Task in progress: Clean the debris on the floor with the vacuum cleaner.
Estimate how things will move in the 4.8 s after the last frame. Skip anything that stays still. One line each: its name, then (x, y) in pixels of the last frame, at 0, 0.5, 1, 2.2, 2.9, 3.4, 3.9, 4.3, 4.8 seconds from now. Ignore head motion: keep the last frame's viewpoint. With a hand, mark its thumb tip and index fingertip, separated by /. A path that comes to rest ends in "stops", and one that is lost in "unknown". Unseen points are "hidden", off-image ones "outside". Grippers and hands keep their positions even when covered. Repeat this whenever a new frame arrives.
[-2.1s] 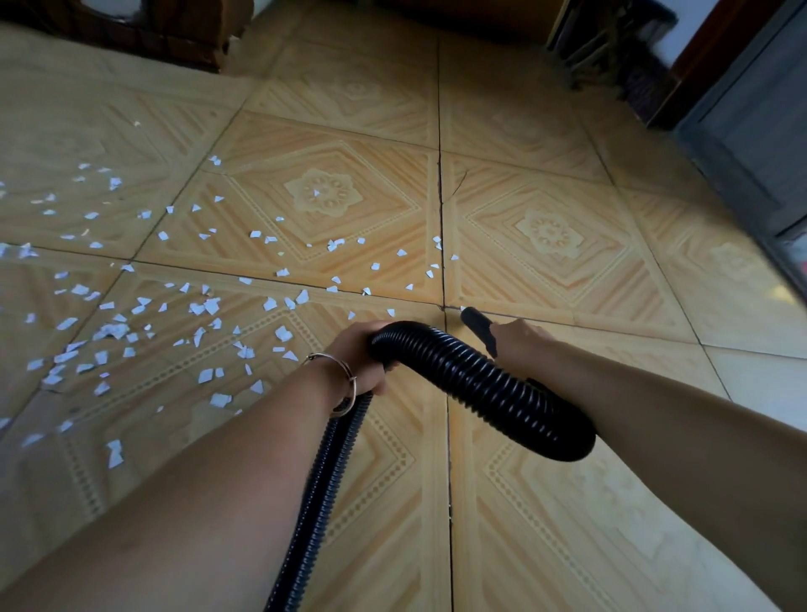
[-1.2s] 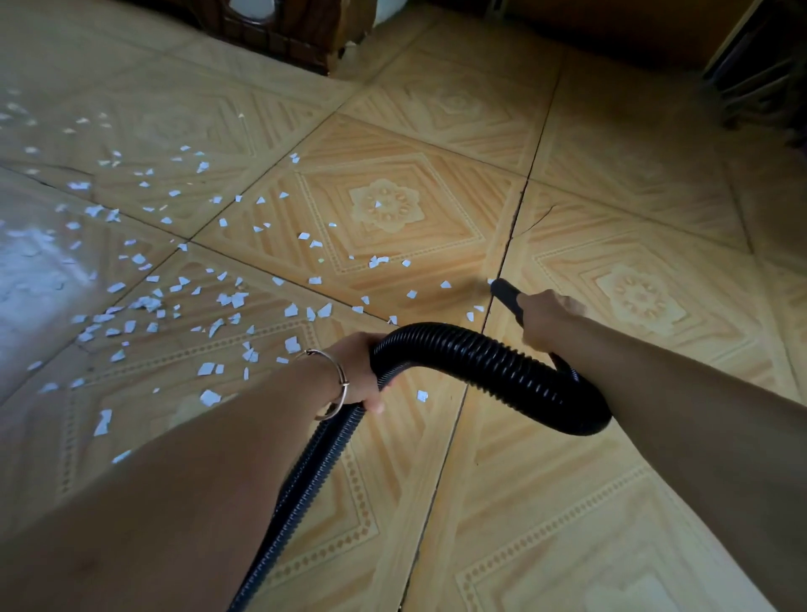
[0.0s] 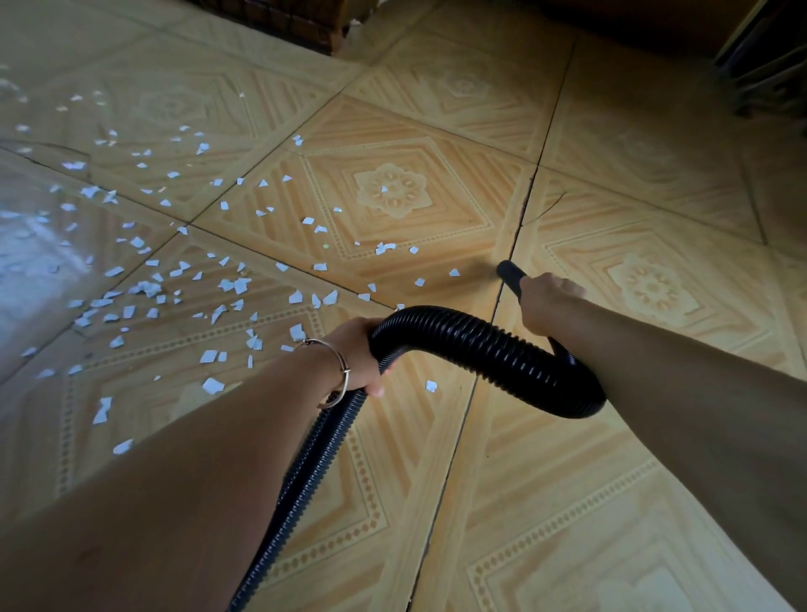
black ribbed vacuum hose with nozzle: (488, 350) (510, 426) (469, 412) (537, 517) (450, 412) (424, 430) (425, 502) (384, 527) (386, 479)
left hand: (378, 386)/(387, 367) (379, 403)/(402, 378) (340, 369)/(372, 364) (371, 464)/(396, 422) (295, 407)/(304, 374) (261, 449)/(275, 409) (248, 493)/(270, 442) (180, 548)/(204, 495) (240, 532)/(208, 474)
right hand: (541, 309)/(534, 295) (517, 370)/(494, 331) (499, 314)/(481, 281) (550, 396)/(493, 363) (455, 312)/(410, 279) (406, 325)/(352, 304) (398, 405)/(329, 399) (360, 413)/(288, 409) (370, 370)/(309, 352)

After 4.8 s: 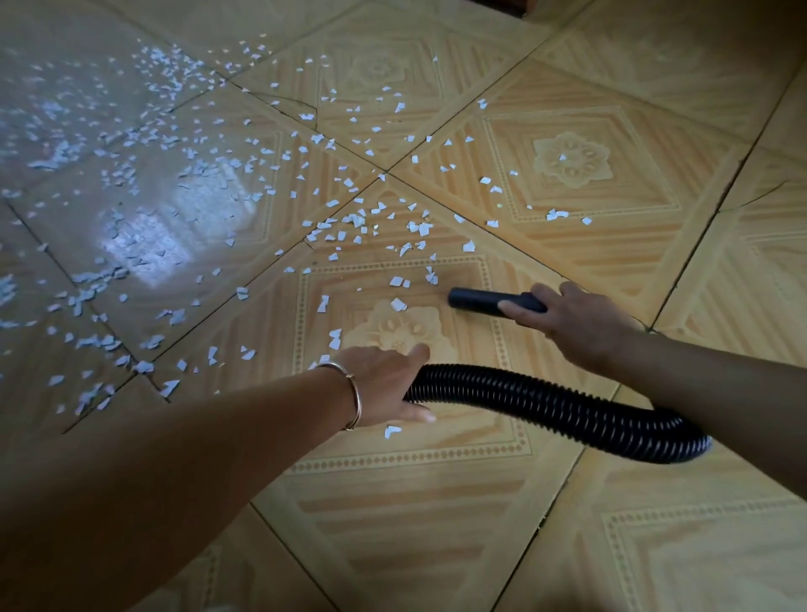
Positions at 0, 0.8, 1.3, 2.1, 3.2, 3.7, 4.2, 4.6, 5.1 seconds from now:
black ribbed vacuum hose with nozzle: (552, 408) (511, 468) (476, 465) (439, 533) (366, 514) (343, 480) (305, 490) (315, 457) (296, 438)
left hand: (434, 408)/(411, 362) (388, 466)/(377, 421) (357, 477)/(353, 427) (305, 527)/(311, 470) (227, 529)/(238, 472) (202, 501)/(208, 452) (168, 510)/(176, 458) (184, 483)/(187, 437) (193, 455)/(197, 416)
right hand: (544, 317)/(493, 289) (504, 385)/(433, 368) (434, 352)/(377, 337) (406, 442)/(333, 432) (346, 399)/(289, 392) (312, 357)/(256, 342) (236, 395)/(175, 385) (252, 351)/(203, 335) (198, 353)/(156, 336)

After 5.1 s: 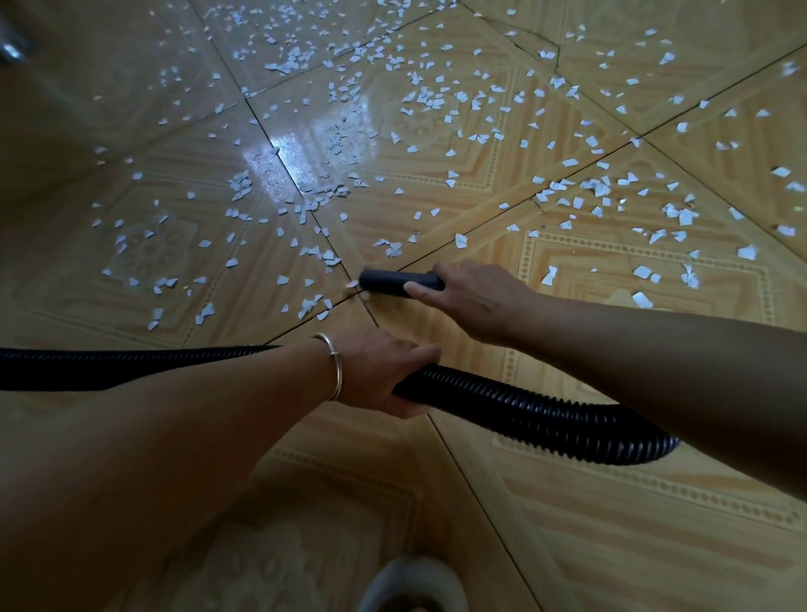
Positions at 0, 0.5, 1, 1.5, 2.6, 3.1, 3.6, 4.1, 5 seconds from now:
black ribbed vacuum hose with nozzle: (540, 420) (678, 456) (728, 343) (723, 341) (715, 317) (762, 356) (770, 335) outside outside
left hand: (430, 400)/(430, 360) (526, 386)/(526, 346) (591, 317)/(576, 290) (606, 311)/(586, 282) (596, 274)/(587, 245) (632, 288)/(623, 257) (639, 284)/(629, 256) (688, 299)/(678, 268) (686, 321)/(679, 289)
right hand: (441, 296)/(401, 267) (646, 317)/(590, 269) (687, 221)/(640, 183) (653, 220)/(608, 191) (665, 206)/(623, 172) (718, 238)/(673, 195) (731, 228)/(683, 187) outside/(764, 217) outside/(796, 261)

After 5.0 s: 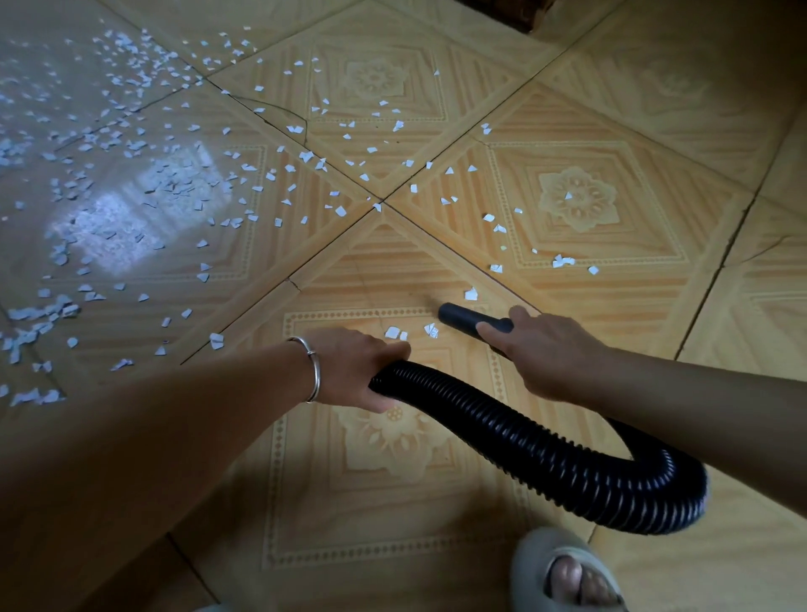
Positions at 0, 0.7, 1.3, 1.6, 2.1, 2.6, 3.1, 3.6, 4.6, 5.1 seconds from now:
black ribbed vacuum hose with nozzle: (530, 452) (508, 504) (551, 455) (562, 404) (558, 334) (591, 373) (615, 387) (575, 291) (520, 255) (522, 283)
left hand: (398, 392)/(395, 360) (382, 428)/(379, 393) (423, 395)/(417, 365) (437, 359)/(431, 333) (466, 304)/(448, 285) (488, 318)/(476, 301) (506, 325)/(497, 305) (477, 277)/(461, 262) (435, 252)/(419, 238) (433, 258)/(419, 243)
right hand: (522, 345)/(478, 311) (487, 381)/(436, 341) (545, 348)/(505, 309) (573, 320)/(542, 286) (568, 257)/(546, 232) (611, 293)/(592, 269) (659, 315)/(644, 290) (626, 232)/(617, 211) (529, 192)/(506, 168) (510, 225)/(481, 199)

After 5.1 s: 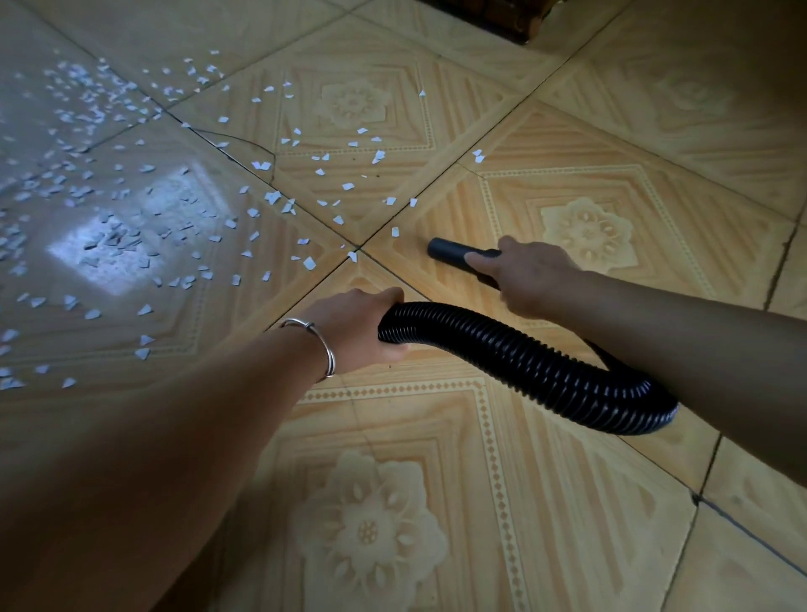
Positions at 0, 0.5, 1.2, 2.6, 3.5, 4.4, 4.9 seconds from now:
black ribbed vacuum hose with nozzle: (523, 362) (436, 334) (475, 270) (483, 313) (407, 265) (380, 209) (387, 233)
left hand: (411, 338)/(393, 319) (298, 315)/(284, 302) (353, 279)/(343, 263) (354, 309)/(345, 291) (292, 271)/(277, 259) (278, 239)/(264, 230) (284, 248)/(270, 239)
right hand: (508, 283)/(472, 250) (447, 259)/(420, 230) (459, 205)/(421, 183) (465, 236)/(425, 207) (401, 200)/(374, 180) (407, 150)/(393, 133) (365, 177)/(336, 159)

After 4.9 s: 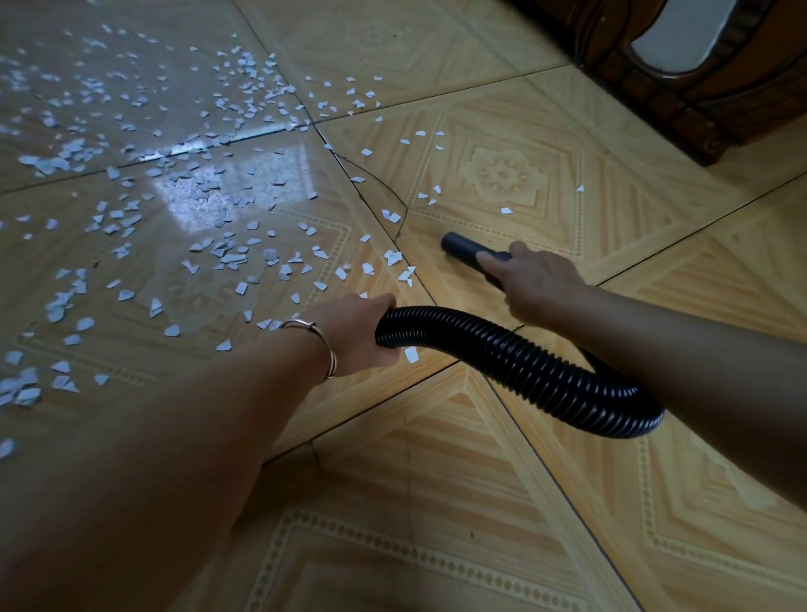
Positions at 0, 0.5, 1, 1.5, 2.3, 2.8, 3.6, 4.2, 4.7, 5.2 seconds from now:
black ribbed vacuum hose with nozzle: (520, 363) (483, 335) (482, 278) (492, 292) (489, 237) (495, 253) (471, 334) (447, 320) (520, 421) (529, 446)
left hand: (399, 342)/(387, 326) (333, 303)/(326, 284) (363, 262)/(349, 250) (378, 266)/(370, 255) (383, 255)/(373, 247) (383, 265)/(374, 252) (321, 338)/(315, 321) (298, 340)/(291, 322) (326, 414)/(319, 389) (334, 428)/(330, 397)
right hand: (509, 282)/(482, 248) (513, 286)/(505, 247) (533, 248)/(529, 242) (532, 247)/(527, 236) (574, 218)/(573, 221) (572, 224)/(575, 199) (455, 293)/(430, 256) (443, 268)/(412, 235) (496, 351)/(444, 301) (497, 376)/(442, 327)

